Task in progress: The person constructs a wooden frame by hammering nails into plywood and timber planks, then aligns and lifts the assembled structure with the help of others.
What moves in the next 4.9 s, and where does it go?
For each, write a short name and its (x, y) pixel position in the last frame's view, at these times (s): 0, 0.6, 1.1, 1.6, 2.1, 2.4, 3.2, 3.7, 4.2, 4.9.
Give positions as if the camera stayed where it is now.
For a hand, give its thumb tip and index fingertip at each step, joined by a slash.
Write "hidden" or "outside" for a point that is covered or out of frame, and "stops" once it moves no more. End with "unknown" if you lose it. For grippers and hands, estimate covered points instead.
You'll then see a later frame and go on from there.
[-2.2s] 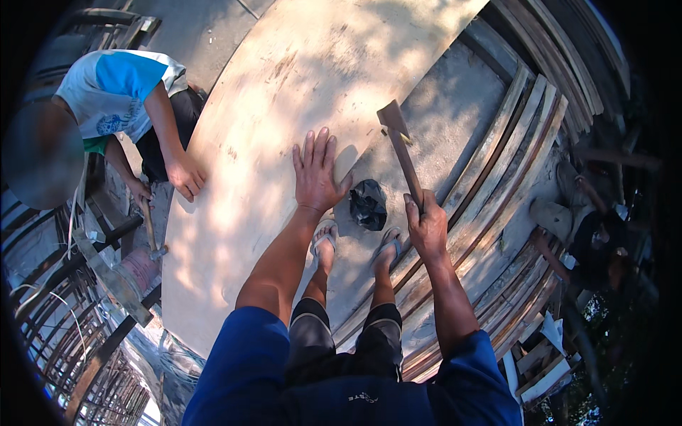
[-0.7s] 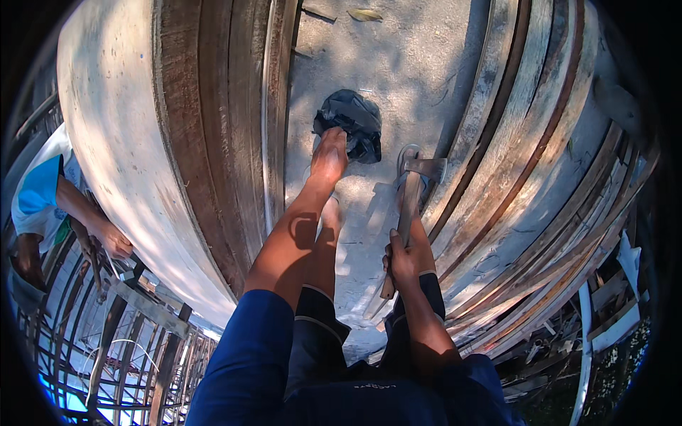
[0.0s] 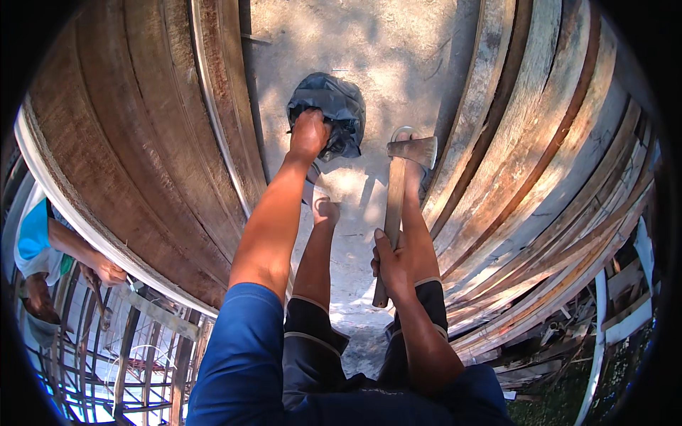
wooden-handled hatchet: (395, 197) (397, 193) (395, 195) (395, 193) (381, 173) (311, 278) hidden hidden hidden hidden
handful of nails: hidden (304, 127) (308, 133) (305, 135) (328, 234) (311, 311) hidden hidden hidden hidden
left hand: (324, 121)/(321, 118) (309, 124)/(307, 118) (306, 130)/(306, 126) (306, 136)/(302, 131) (318, 231)/(327, 224) (302, 307)/(308, 305) unknown
right hand: (377, 232)/(379, 242) (379, 224)/(383, 236) (377, 224)/(381, 227) (376, 228)/(397, 198) (361, 249)/(358, 210) (301, 354)/(295, 321) unknown

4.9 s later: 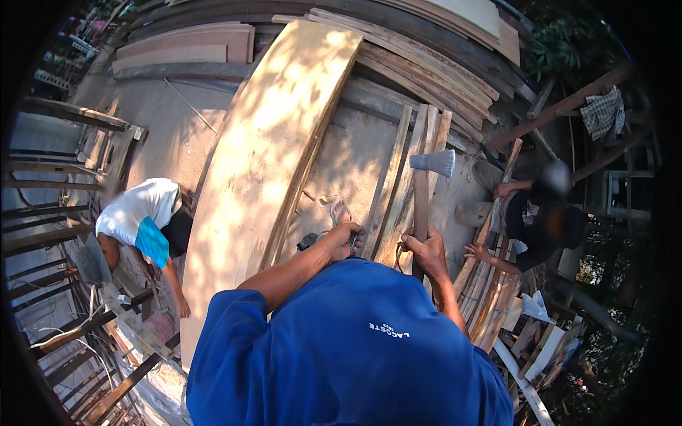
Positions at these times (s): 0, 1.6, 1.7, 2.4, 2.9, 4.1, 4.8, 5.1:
wooden-handled hatchet: (421, 197) (402, 94) (399, 91) (356, 60) (362, 62) (353, 75) (344, 116) (348, 120)
handful of nails: (353, 239) (335, 71) (335, 70) (337, 72) (339, 131) (341, 135) (355, 137) (365, 151)
left hand: (361, 224)/(366, 231) (338, 66)/(336, 69) (338, 66)/(336, 69) (339, 69)/(336, 71) (334, 126)/(337, 125) (335, 126)/(345, 128) (342, 125)/(349, 127) (358, 145)/(366, 145)
right hand: (405, 235)/(408, 233) (406, 104)/(410, 110) (404, 101)/(409, 107) (369, 73)/(374, 71) (367, 75)/(372, 73) (363, 89)/(370, 90) (354, 133)/(354, 135) (358, 141)/(356, 143)

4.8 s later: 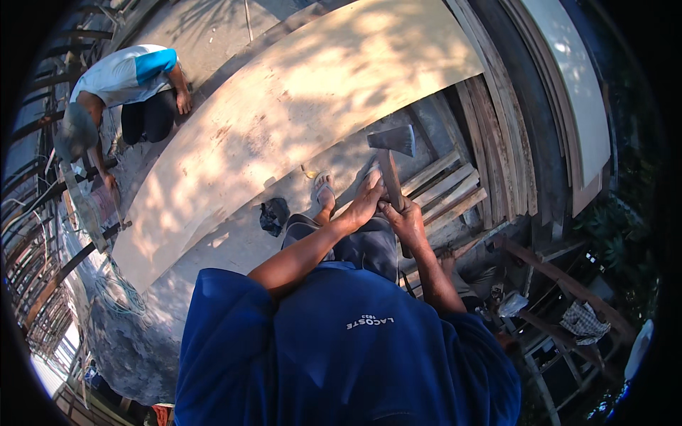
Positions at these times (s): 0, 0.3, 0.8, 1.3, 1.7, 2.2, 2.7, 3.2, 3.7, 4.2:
wooden-handled hatchet: (388, 170) (387, 182) (403, 183) (411, 183) (399, 192) (395, 147) (388, 139) (391, 153) (382, 135) (388, 139)
handful of nails: (380, 200) (379, 213) (376, 212) (369, 182) (361, 118) (362, 122) (361, 126) (314, 183) (322, 216) (325, 239)
left hand: (377, 181)/(384, 176) (377, 204)/(386, 204) (374, 206)/(383, 212) (378, 179)/(380, 181) (367, 117)/(366, 118) (368, 121)/(366, 118) (366, 120)/(365, 118) (315, 170)/(323, 173) (323, 204)/(329, 211) (335, 227)/(339, 238)
right hand: (382, 203)/(381, 200) (378, 218)/(375, 214) (383, 208)/(380, 212) (387, 192)/(384, 199) (386, 206)/(385, 216) (389, 172)/(392, 176) (384, 163)/(392, 169) (381, 160)/(388, 163) stops

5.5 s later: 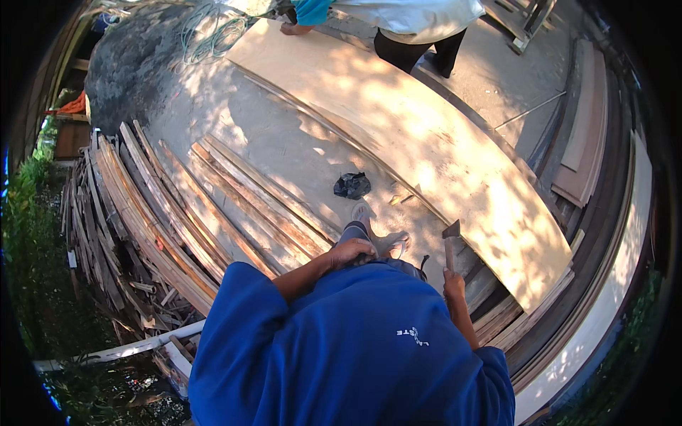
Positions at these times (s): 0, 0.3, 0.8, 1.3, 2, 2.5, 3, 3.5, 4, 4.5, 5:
wooden-handled hatchet: (450, 247) (435, 205) (406, 153) (404, 144) (377, 145) (384, 147) (355, 153) (304, 149) (275, 154) (259, 162) (246, 167)
handful of nails: hidden hidden hidden hidden hidden hidden hidden hidden (229, 64) (210, 86) (212, 83)
left hand: (373, 249)/(375, 257) (348, 240)/(351, 248) (282, 222)/(289, 226) (253, 208)/(265, 211) (243, 105)/(250, 110) (240, 86)/(247, 89) (244, 73)/(253, 72) (235, 58)/(240, 62) (234, 63)/(237, 67) (218, 84)/(218, 89) (220, 81)/(220, 86)
right hand: (446, 268)/(446, 280) (435, 222)/(437, 232) (404, 166)/(403, 170) (408, 155)/(411, 154) (365, 164)/(367, 165) (361, 154)/(364, 156) (328, 164)/(334, 166) (286, 153)/(301, 152) (256, 157)/(259, 163) (240, 168)/(243, 173) (233, 169)/(231, 174)

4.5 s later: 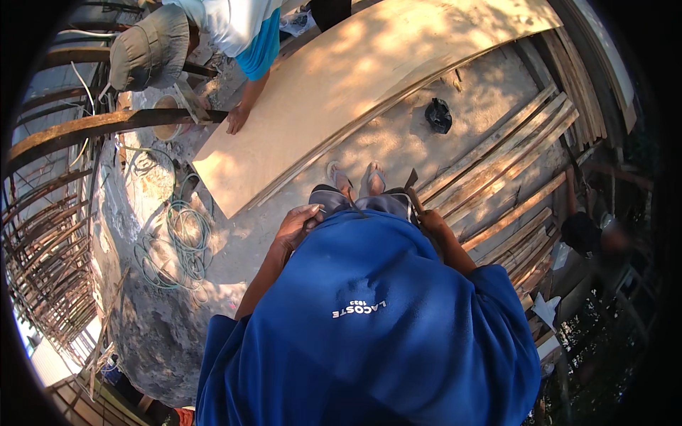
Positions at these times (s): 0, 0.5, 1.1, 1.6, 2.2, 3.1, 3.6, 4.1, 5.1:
wooden-handled hatchet: (413, 194) (419, 209) (338, 183) (327, 156) (328, 161) (350, 175) (340, 259) (327, 197) (333, 150)
handful of nails: (312, 220) (299, 221) (273, 220) (293, 165) (314, 147) hidden hidden hidden (261, 169)
left hand: (316, 205)/(321, 208) (304, 206)/(312, 208) (275, 216)/(279, 222) (296, 162)/(300, 161) (316, 145)/(317, 143) (312, 236)/(314, 235) (309, 300)/(307, 302) (277, 233)/(282, 228) (257, 163)/(261, 158)
right hand: (415, 218)/(418, 219) (416, 226)/(419, 232) (338, 207)/(345, 201) (329, 182)/(336, 175) (327, 188)/(334, 179) (346, 202)/(353, 204) (355, 286)/(358, 274) (331, 220)/(337, 209) (340, 175)/(345, 171)

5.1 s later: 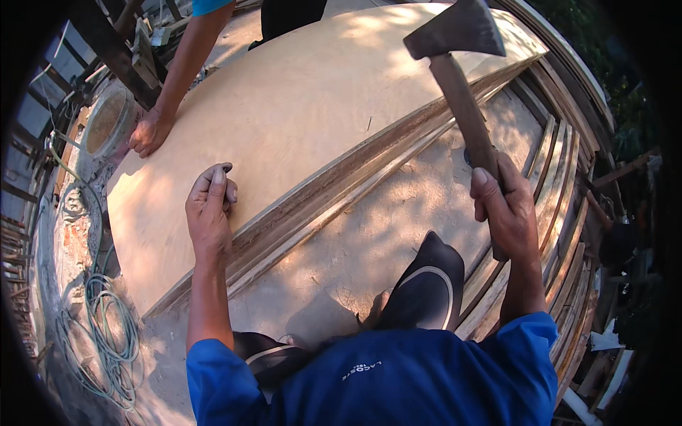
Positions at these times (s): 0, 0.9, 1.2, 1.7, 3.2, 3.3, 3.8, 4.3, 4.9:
wooden-handled hatchet: (462, 101) (441, 110) (396, 159) (426, 127) (335, 178) (346, 177) (297, 167) (266, 204) (252, 188)
handful of nails: (227, 192) (217, 190) (223, 193) (248, 215) (228, 252) (216, 251) (223, 226) (214, 234) (220, 237)
left hand: (222, 170)/(232, 166) (223, 173)/(224, 154) (222, 167)/(228, 156) (260, 205)/(264, 207) (244, 242)/(247, 233) (236, 237)/(240, 229) (231, 223)/(231, 217) (222, 230)/(223, 224) (225, 234)/(228, 229)
right hand: (483, 168)/(481, 166) (458, 162)/(458, 132) (437, 188)/(437, 153) (444, 186)/(452, 151) (335, 246)/(340, 233) (342, 242)/(345, 225) (324, 220)/(318, 165) (304, 233)/(281, 195) (290, 231)/(257, 191)

